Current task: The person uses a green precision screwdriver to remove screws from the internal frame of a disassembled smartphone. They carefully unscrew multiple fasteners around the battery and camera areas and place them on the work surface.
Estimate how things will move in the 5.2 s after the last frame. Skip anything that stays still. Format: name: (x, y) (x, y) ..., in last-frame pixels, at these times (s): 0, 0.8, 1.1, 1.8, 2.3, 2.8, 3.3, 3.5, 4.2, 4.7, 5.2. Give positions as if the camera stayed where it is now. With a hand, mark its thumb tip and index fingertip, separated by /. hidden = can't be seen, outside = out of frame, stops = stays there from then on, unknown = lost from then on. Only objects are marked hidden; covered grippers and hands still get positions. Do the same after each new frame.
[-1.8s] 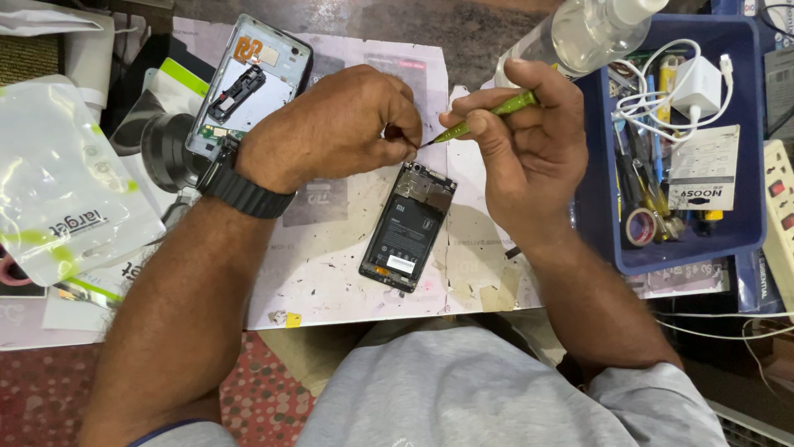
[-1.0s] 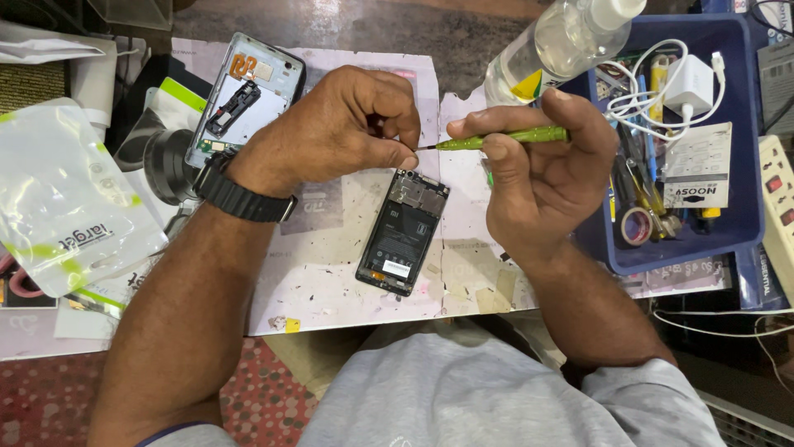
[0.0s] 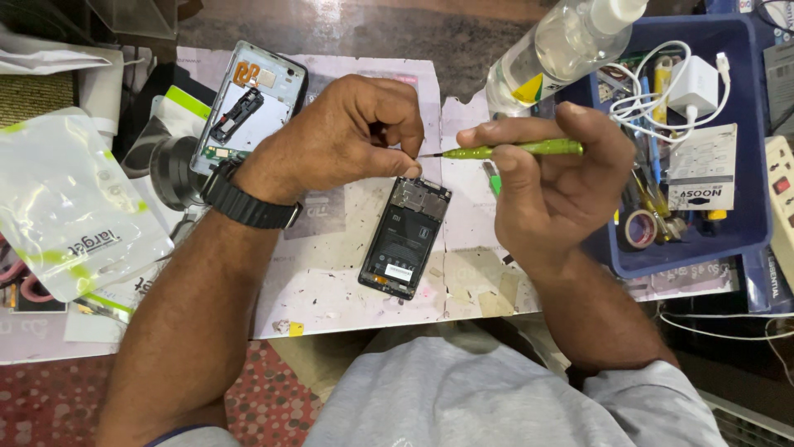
green precision screwdriver: (506, 150) (502, 150) (499, 150) (492, 154) (507, 168) (508, 193) (502, 194) (500, 194) (497, 191) (490, 195) (482, 192)
left hand: (417, 181)/(401, 162) (417, 177)/(402, 162) (417, 177)/(402, 162) (415, 173)/(401, 161) (402, 180)/(394, 154) (398, 190)/(381, 174) stops
right hand: (505, 147)/(567, 108) (500, 147)/(555, 107) (497, 147)/(551, 109) (487, 152)/(538, 118) (503, 170)/(553, 132) (507, 193)/(540, 164) (492, 194)/(518, 163) (492, 192)/(517, 161) (487, 188)/(511, 160) (478, 194)/(498, 163) (486, 184)/(493, 159)

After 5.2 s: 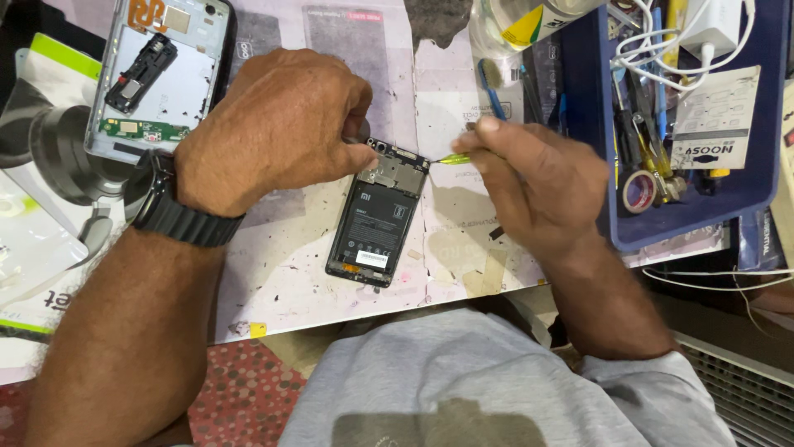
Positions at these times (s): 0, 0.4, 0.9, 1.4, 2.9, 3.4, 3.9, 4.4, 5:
green precision screwdriver: (469, 158) (472, 157) (471, 156) (469, 157) (458, 164) (463, 158) (476, 153) (488, 149) (497, 148)
left hand: (365, 154)/(342, 129) (364, 156)/(343, 127) (367, 156)/(346, 125) (369, 156)/(347, 123) (362, 157)/(343, 128) (362, 157)/(343, 126) (365, 157)/(346, 122) (364, 159)/(342, 129) (428, 172)/(423, 154)
right hand: (473, 147)/(484, 118) (467, 155)/(481, 126) (472, 152)/(487, 127) (468, 152)/(484, 119) (460, 158)/(469, 133) (454, 158)/(472, 131) (477, 153)/(490, 113) (488, 154)/(509, 105) (494, 150)/(515, 103)

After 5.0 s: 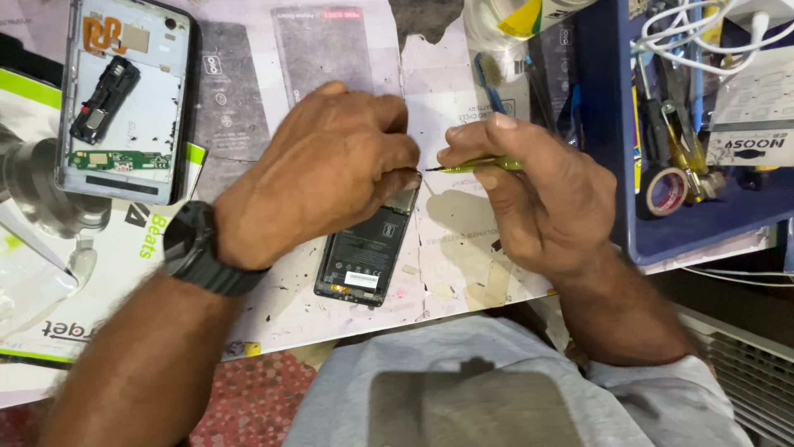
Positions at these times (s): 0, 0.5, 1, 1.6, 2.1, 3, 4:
green precision screwdriver: (479, 165) (474, 172) (462, 168) (463, 165) (460, 166) (445, 177) (435, 173)
left hand: (414, 184)/(408, 164) (410, 167)/(407, 155) (398, 170)/(395, 158) (372, 167)/(384, 160) (363, 179)/(396, 180) (354, 176)/(391, 178) (347, 177)/(394, 173)
right hand: (479, 164)/(493, 117) (468, 172)/(482, 125) (462, 168)/(472, 123) (465, 166)/(484, 117) (462, 169)/(478, 117) (433, 183)/(453, 144) (432, 179)/(440, 146)

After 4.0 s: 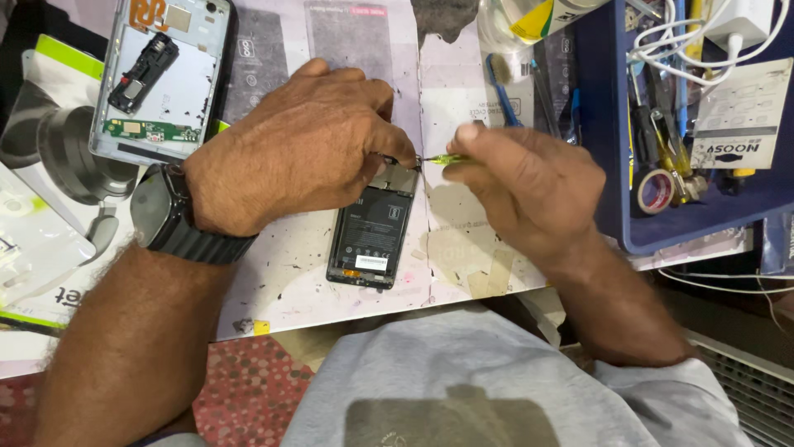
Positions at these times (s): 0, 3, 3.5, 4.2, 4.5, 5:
green precision screwdriver: (454, 159) outside (433, 66) (430, 76) (503, 91) (506, 93)
opened smartphone with black battery: (375, 217) (356, 203) stops
left hand: (363, 165)/(408, 162) outside (357, 84)/(337, 40) (360, 75)/(353, 60) (372, 98)/(368, 82) (387, 106)/(377, 90)
right hand: (449, 167)/(463, 132) outside (437, 67)/(467, 2) (434, 77)/(464, 15) (508, 96)/(601, 23) (509, 98)/(602, 20)

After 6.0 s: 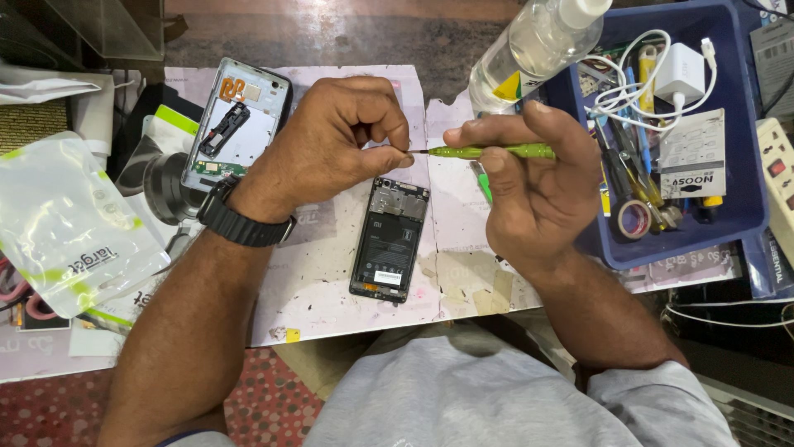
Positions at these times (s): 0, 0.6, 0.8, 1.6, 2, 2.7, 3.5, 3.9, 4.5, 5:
green precision screwdriver: (489, 151) (488, 152) (487, 152) (480, 202) (466, 206) (462, 204) (453, 204) (453, 203) (452, 203) (445, 204)
left hand: (409, 164)/(398, 156) (409, 164)/(398, 156) (408, 162)/(398, 157) (406, 192)/(389, 170) (412, 200)/(387, 178) (413, 199)/(387, 180) (392, 191)/(390, 178) (376, 211)/(389, 183) stops
right hand: (494, 156)/(538, 104) (492, 155)/(535, 104) (489, 155)/(537, 104) (481, 201)/(500, 166) (466, 206)/(478, 176) (462, 207)/(473, 174) (454, 207)/(462, 170) (452, 203)/(460, 167) (450, 206)/(459, 169) (450, 207)/(451, 176)

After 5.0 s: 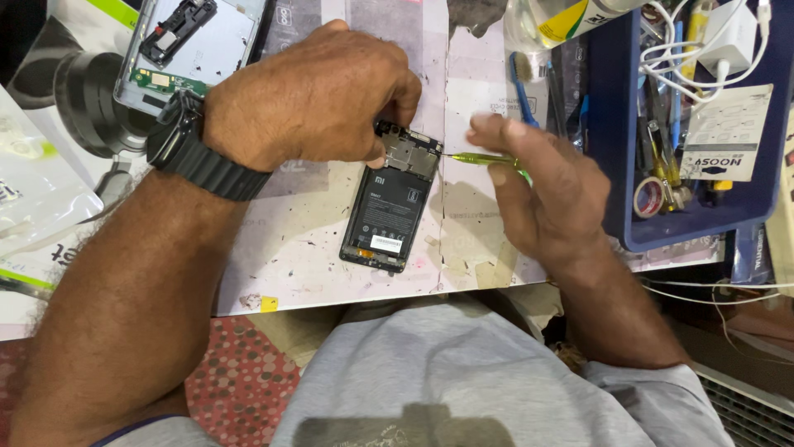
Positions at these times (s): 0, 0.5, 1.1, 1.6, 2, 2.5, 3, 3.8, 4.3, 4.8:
green precision screwdriver: (486, 159) (491, 152) (491, 155) (482, 157) (485, 154) (476, 156) (490, 152) outside outside outside
right hand: (484, 162)/(511, 126) (492, 155)/(509, 120) (491, 162)/(508, 130) (486, 152)/(497, 125) (489, 150)/(500, 116) (475, 154)/(498, 122) (479, 154)/(502, 120) outside outside outside

